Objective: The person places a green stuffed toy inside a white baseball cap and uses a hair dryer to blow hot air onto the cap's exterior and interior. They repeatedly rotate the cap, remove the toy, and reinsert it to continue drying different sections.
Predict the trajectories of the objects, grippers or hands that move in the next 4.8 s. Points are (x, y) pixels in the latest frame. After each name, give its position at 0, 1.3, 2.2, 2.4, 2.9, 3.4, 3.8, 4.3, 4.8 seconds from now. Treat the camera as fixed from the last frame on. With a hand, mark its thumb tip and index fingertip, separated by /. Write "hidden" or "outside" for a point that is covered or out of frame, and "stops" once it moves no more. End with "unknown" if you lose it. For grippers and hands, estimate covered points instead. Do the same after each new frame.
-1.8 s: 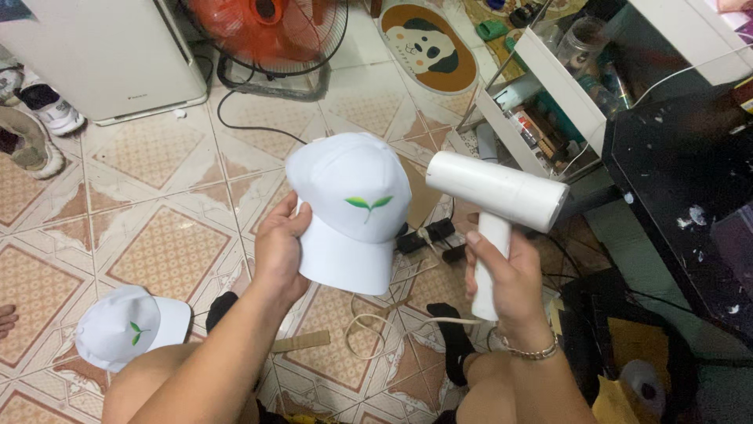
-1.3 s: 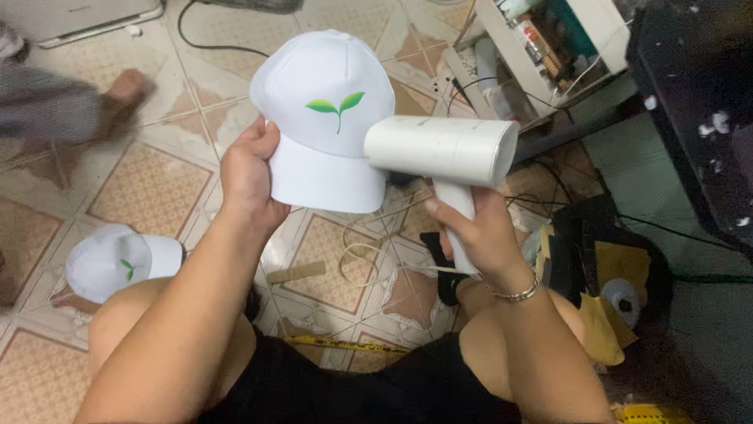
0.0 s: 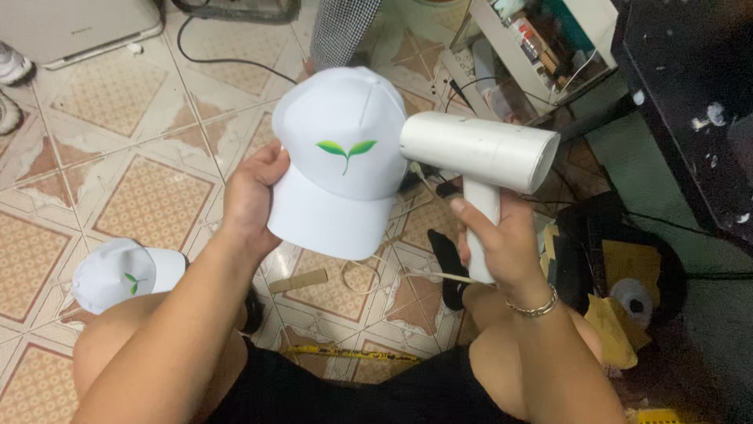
white baseball cap with green sprout logo: (339, 160) (322, 152) (322, 146) (317, 145) (323, 141) (323, 148) (320, 146) (316, 149) (293, 148)
white handheld steamer (hair dryer style): (480, 160) (437, 190) (465, 179) (435, 191) (462, 165) (455, 171) (455, 164) (446, 160) (427, 154)
left hand: (287, 151)/(307, 136) (268, 151)/(287, 130) (264, 150)/(284, 128) (264, 152)/(279, 126) (283, 170)/(269, 134) (279, 168)/(271, 133) (279, 167)/(272, 134) (271, 164)/(272, 134) (244, 160)/(247, 133)
right hand: (456, 205)/(458, 198) (424, 233)/(426, 235) (440, 221)/(441, 213) (413, 234)/(416, 232) (441, 203)/(427, 195) (438, 208)/(424, 206) (438, 202)/(426, 195) (429, 198)/(417, 193) (412, 193)/(401, 190)

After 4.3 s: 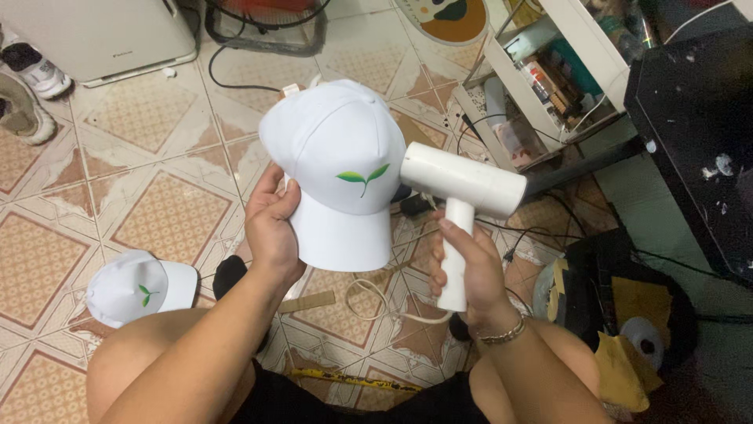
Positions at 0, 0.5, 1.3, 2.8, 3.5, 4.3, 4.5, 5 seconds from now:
white baseball cap with green sprout logo: (338, 172) (317, 170) (300, 167) (200, 105) (255, 122) (373, 404) outside outside
white handheld steamer (hair dryer style): (462, 190) (444, 183) (418, 191) (318, 234) hidden hidden hidden hidden
green stuffed toy: hidden hidden hidden hidden hidden (303, 332) (288, 413) outside
left hand: (296, 183)/(298, 155) (271, 179)/(275, 154) (253, 180)/(257, 155) (125, 142)/(138, 105) (190, 140)/(202, 116) outside/(328, 420) outside outside
right hand: (444, 225)/(432, 219) (428, 219)/(417, 215) (404, 226)/(394, 228) (334, 263)/(336, 224) (281, 274)/(284, 255) outside/(443, 377) outside/(405, 386) outside/(395, 404)

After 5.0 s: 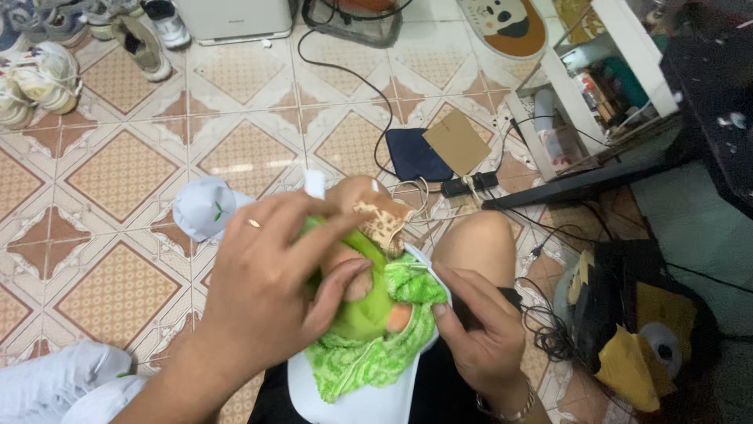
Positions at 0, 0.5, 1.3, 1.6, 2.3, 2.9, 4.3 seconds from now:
white baseball cap with green sprout logo: (371, 342) (365, 331) (363, 326) (356, 323) (361, 309) (370, 312) (383, 288)
green stuffed toy: (353, 286) (288, 267) (326, 249) (343, 257) (354, 387) (326, 403) (340, 369)
left hand: (352, 270)/(351, 221) (373, 301)/(356, 272) (396, 291)/(389, 247) (233, 261)/(229, 251) (340, 374)/(343, 276) (355, 349)/(345, 322) (332, 317)/(351, 287)
right hand: (438, 304)/(443, 268) (405, 256)/(389, 238) (406, 233)/(401, 221) (427, 235)/(421, 223) (410, 356)/(408, 318) (418, 368)/(411, 313) (448, 307)/(433, 298)

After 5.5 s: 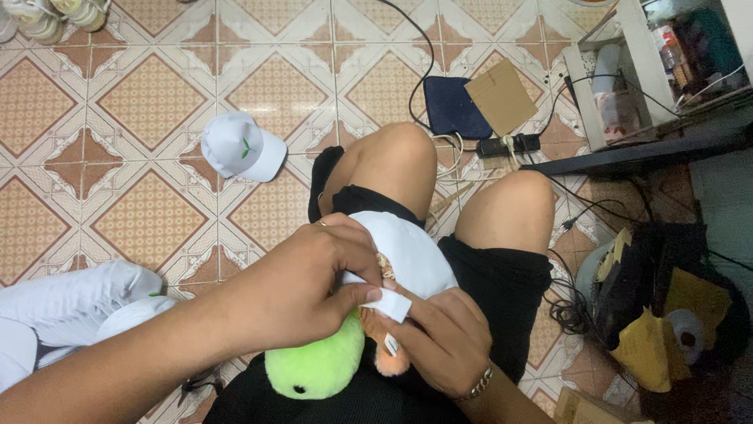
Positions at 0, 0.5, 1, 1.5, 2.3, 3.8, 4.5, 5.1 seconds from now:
white baseball cap with green sprout logo: (400, 261) (401, 265) (390, 242) (359, 222) (309, 221) outside outside outside
white handheld steamer (hair dryer style): hidden hidden hidden hidden hidden hidden (387, 127) (572, 19)
green stuffed toy: (324, 353) (328, 364) (324, 298) (276, 237) hidden hidden hidden hidden
left hand: (374, 298)/(372, 295) (375, 315)/(387, 289) (311, 355)/(330, 353) (354, 363)/(306, 265) (252, 237)/(293, 206) (334, 3)/outside outside (317, 7)/outside
right hand: (388, 329)/(383, 309) (392, 318)/(397, 301) (427, 291)/(458, 258) (384, 318)/(388, 276) (427, 235)/(409, 209) (385, 153)/(383, 151) (399, 141)/(402, 144) (537, 69)/(527, 56)

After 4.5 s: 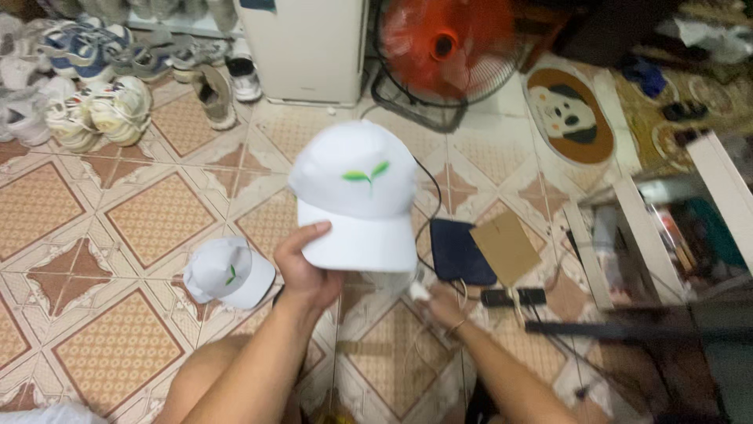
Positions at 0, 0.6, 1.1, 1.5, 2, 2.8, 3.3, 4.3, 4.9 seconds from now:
white baseball cap with green sprout logo: (355, 197) (394, 213) (418, 212) (411, 215) (410, 220) (422, 261) (429, 286) (423, 268) (401, 224)
white handheld steamer (hair dryer style): (402, 280) (602, 276) (673, 284) (668, 290) (590, 271) (670, 288) (601, 277) (542, 276) (549, 274)
green stuffed toy: hidden hidden hidden hidden (478, 220) (515, 276) (497, 297) (458, 343) (427, 317)
left hand: (321, 223)/(339, 199) (357, 234)/(375, 210) (371, 235)/(395, 217) (364, 234)/(390, 217) (358, 236)/(387, 222) (356, 235)/(386, 228) (394, 236)/(415, 235) (446, 278)/(435, 247) (425, 267)/(408, 233)
right hand: (413, 298)/(416, 299) (569, 321)/(556, 290) (661, 346)/(600, 291) (661, 363)/(609, 314) (582, 322)/(536, 291) (580, 313)/(593, 301) (529, 311)/(543, 291) (502, 290)/(487, 276) (519, 294)/(499, 284)

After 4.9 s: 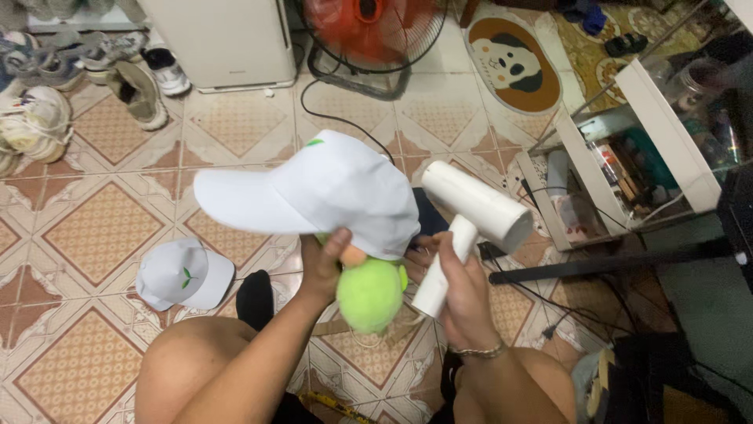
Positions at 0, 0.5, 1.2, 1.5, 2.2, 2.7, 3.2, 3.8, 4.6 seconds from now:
white baseball cap with green sprout logo: (324, 194) (310, 184) (313, 187) (301, 176) (320, 184) (324, 184) (322, 187) (324, 186) (306, 182)
white handheld steamer (hair dryer style): (472, 214) (440, 233) (445, 218) (434, 226) (436, 222) (447, 216) (445, 221) stops
green stuffed toy: (366, 280) (343, 266) (354, 272) (345, 261) (355, 269) (355, 271) (355, 270) (356, 272) (342, 267)
left hand: (351, 232)/(337, 203) (337, 214)/(293, 201) (356, 225)/(284, 203) (348, 219)/(274, 195) (366, 228)/(283, 201) (366, 231)/(284, 203) (365, 231)/(283, 202) (365, 231)/(285, 203) (330, 218)/(284, 199)
right hand: (446, 240)/(431, 234) (432, 279)/(434, 265) (431, 261)/(431, 257) (424, 267)/(426, 263) (425, 259)/(425, 253) (429, 257)/(432, 257) (430, 258)/(431, 257) (431, 259)/(430, 257) (429, 267)/(432, 268)

